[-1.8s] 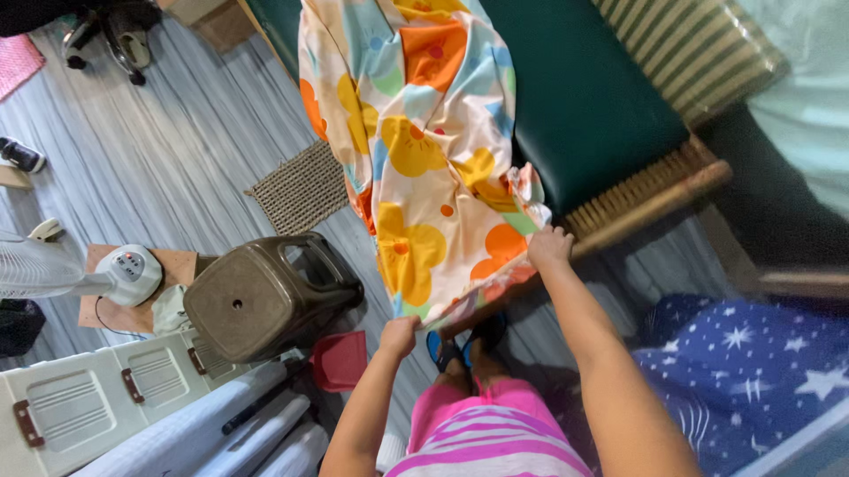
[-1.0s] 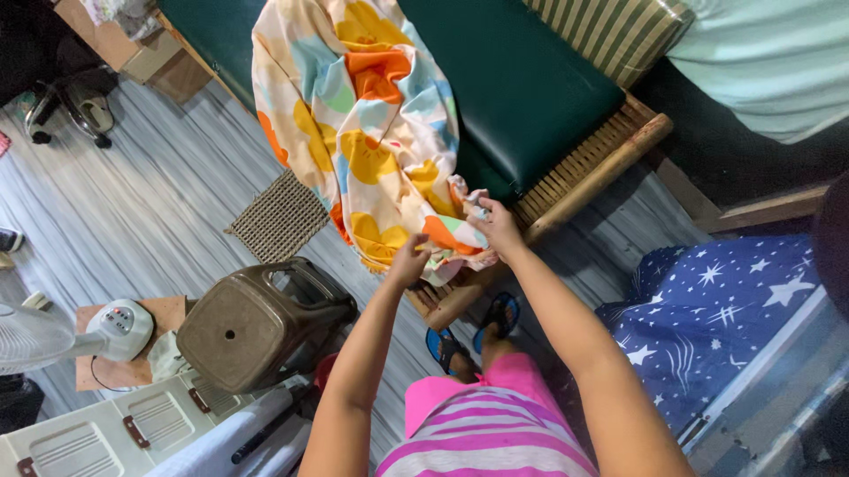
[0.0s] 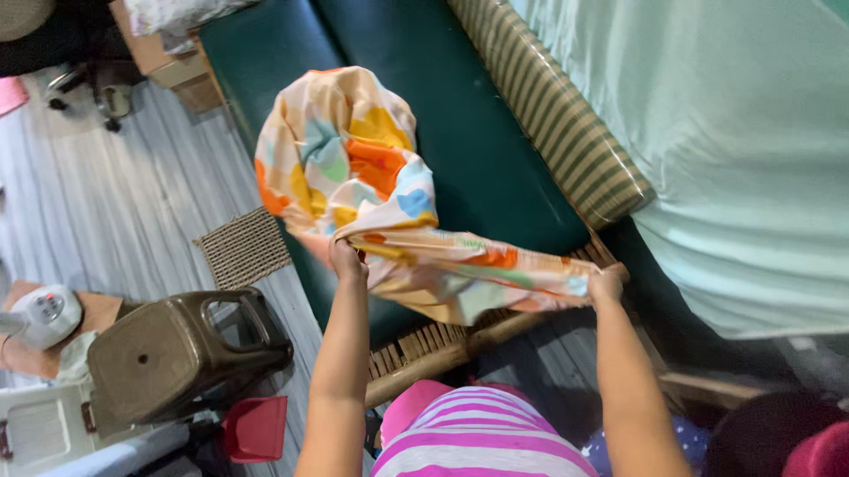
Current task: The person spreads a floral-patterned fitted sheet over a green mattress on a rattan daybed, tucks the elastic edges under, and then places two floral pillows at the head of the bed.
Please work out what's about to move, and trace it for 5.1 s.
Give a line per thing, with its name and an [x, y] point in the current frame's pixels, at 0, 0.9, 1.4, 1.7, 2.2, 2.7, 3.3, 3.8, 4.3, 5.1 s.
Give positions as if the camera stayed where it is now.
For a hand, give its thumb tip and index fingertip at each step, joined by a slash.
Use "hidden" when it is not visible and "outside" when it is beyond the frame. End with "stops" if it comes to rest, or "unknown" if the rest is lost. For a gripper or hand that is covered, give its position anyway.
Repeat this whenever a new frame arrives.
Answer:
colorful floral fitted sheet: [378, 205] [375, 227] [398, 256] [383, 281] [306, 250] [270, 285] [279, 189] [207, 94] [218, 102] [201, 58]
left hand: [353, 224]/[360, 219] [400, 253]/[395, 239] [428, 299]/[437, 280] [378, 315]/[389, 300] [262, 233]/[274, 224] [188, 234]/[209, 211] [217, 168]/[236, 155] [191, 60]/[195, 41] outside [134, 17]/[147, 1]
right hand: [582, 259]/[591, 260] [423, 290]/[416, 292] [449, 246]/[434, 262] [424, 199]/[415, 197] [246, 279]/[239, 278] [303, 234]/[297, 245] [298, 75]/[299, 80] outside [246, 81]/[246, 93] outside

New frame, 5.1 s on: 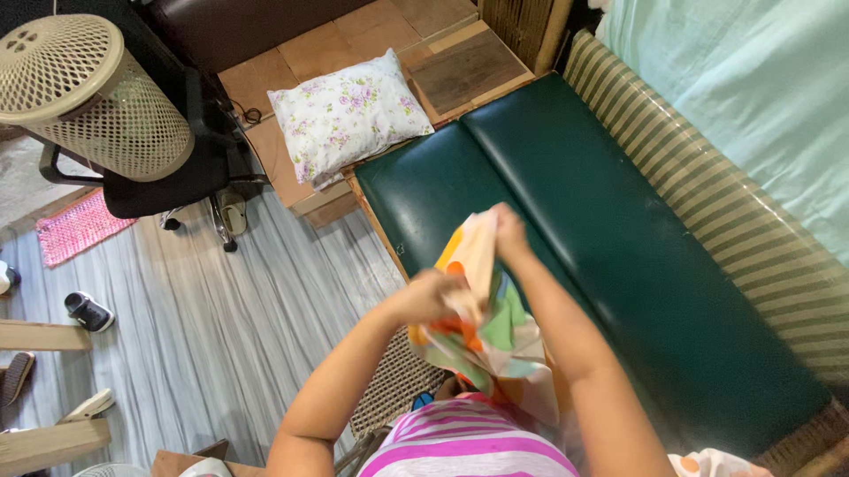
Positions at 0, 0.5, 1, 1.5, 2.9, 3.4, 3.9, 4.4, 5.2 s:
colorful floral fitted sheet: [491, 325] [503, 262] [502, 283] [505, 276] [497, 291] [510, 273] [505, 274] [539, 270] [488, 283]
left hand: [455, 314]/[468, 294] [472, 233]/[471, 210] [453, 212]/[448, 201] [442, 207]/[447, 200] [467, 238]/[475, 231] [487, 242]/[500, 225] [500, 207]/[512, 201] [482, 221]/[493, 234] [386, 206]/[388, 203]
right hand: [481, 219]/[482, 219] [517, 156]/[514, 167] [519, 177]/[517, 182] [542, 171]/[534, 180] [481, 199]/[484, 199] [526, 152]/[525, 149] [527, 171]/[524, 152] [635, 136]/[630, 131] [555, 232]/[563, 233]

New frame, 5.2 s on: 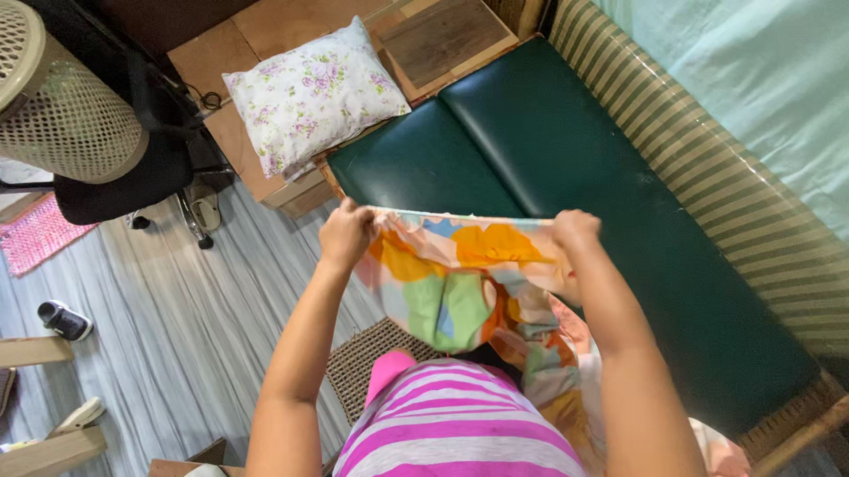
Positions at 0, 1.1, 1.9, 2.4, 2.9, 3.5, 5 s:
colorful floral fitted sheet: [484, 291] [478, 178] [517, 134] [513, 139] [518, 134] [495, 105] [491, 100]
left hand: [366, 221]/[369, 217] [379, 143]/[377, 135] [399, 133]/[411, 112] [436, 133]/[441, 110] [432, 123]/[428, 102] [419, 95]/[412, 76] [427, 90]/[425, 85]
right hand: [550, 227]/[558, 226] [539, 115]/[545, 110] [608, 39]/[626, 12] [568, 58]/[574, 57] [557, 50]/[563, 60] [547, 20]/[547, 23] [549, 40]/[557, 38]

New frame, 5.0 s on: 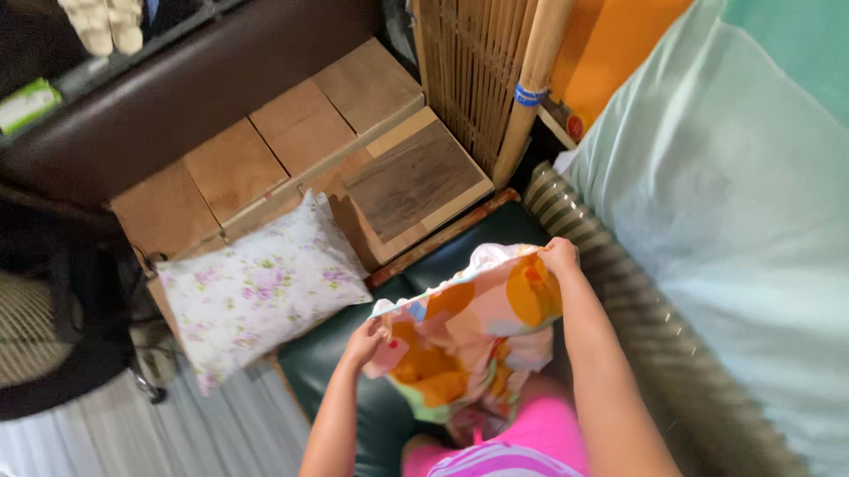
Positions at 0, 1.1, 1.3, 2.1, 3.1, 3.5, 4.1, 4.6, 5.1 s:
colorful floral fitted sheet: [467, 331] [488, 325] [489, 325] [482, 332] [487, 312] [484, 309] [484, 309] stops
left hand: [388, 325]/[388, 309] [492, 286]/[493, 269] [499, 286]/[494, 271] [480, 289]/[468, 265] [464, 290]/[442, 257] [460, 287]/[442, 262] [457, 283]/[443, 259] stops
right hand: [534, 248]/[543, 247] [560, 251]/[559, 248] [540, 258]/[540, 254] [514, 274]/[507, 274] [524, 214]/[524, 210] [518, 207]/[517, 207] [533, 207]/[531, 224] [538, 224]/[539, 218] [482, 227]/[488, 216]

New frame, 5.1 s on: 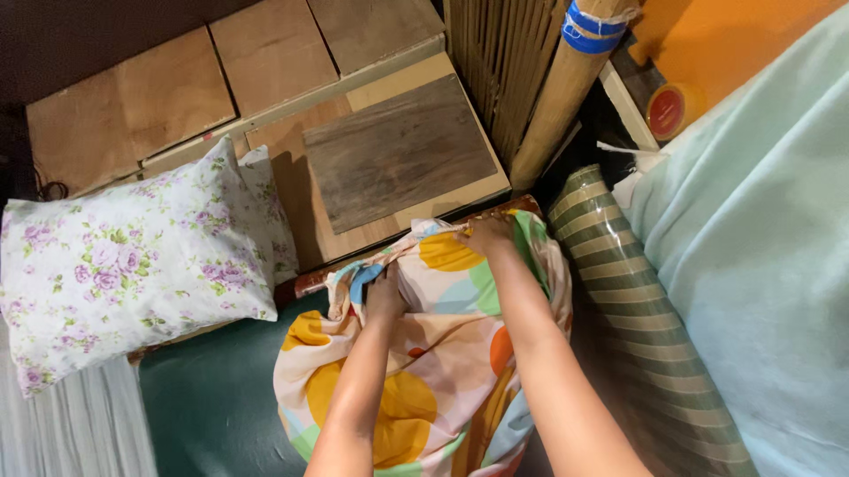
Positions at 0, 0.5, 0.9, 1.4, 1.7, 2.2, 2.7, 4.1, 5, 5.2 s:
colorful floral fitted sheet: [427, 342] [422, 345] [420, 345] [423, 352] [433, 360] [420, 366] [414, 358] [414, 352] [430, 376] [430, 377]
left hand: [403, 296]/[389, 260] [400, 299]/[389, 258] [370, 281]/[347, 274] [371, 285]/[355, 283] [397, 333]/[367, 310] [369, 320]/[353, 292] [374, 302]/[348, 279] [365, 280]/[356, 283] [384, 331]/[357, 294] [384, 331]/[357, 294]
right hand: [454, 236]/[470, 219] [464, 238]/[476, 218] [470, 240]/[480, 220] [465, 248]/[473, 227] [464, 256]/[468, 231] [416, 291]/[422, 259] [398, 295]/[413, 260] [508, 295]/[532, 275] [575, 301]/[570, 300] [572, 310]/[573, 307]

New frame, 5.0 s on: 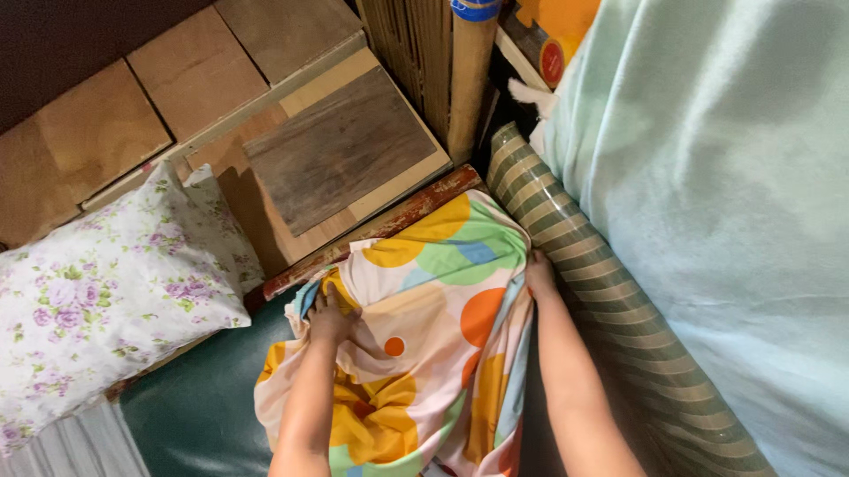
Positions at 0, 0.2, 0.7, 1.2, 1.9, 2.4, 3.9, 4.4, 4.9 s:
colorful floral fitted sheet: [411, 342] [411, 343] [413, 345] [422, 348] [420, 351] [432, 367] [422, 375] [438, 366] [399, 419]
left hand: [360, 311]/[327, 283] [360, 311]/[327, 283] [354, 308]/[323, 282] [379, 351]/[347, 322] [327, 411]/[320, 383] [229, 411]/[224, 402] [336, 461]/[299, 411] [304, 450]/[293, 414] [310, 417]/[323, 390]
right hand: [526, 244]/[523, 246] [526, 254]/[527, 251] [546, 283]/[544, 287] [489, 272]/[486, 254] [356, 353]/[350, 327] [291, 394]/[311, 357] [344, 454]/[345, 410] [327, 424]/[333, 410] outside

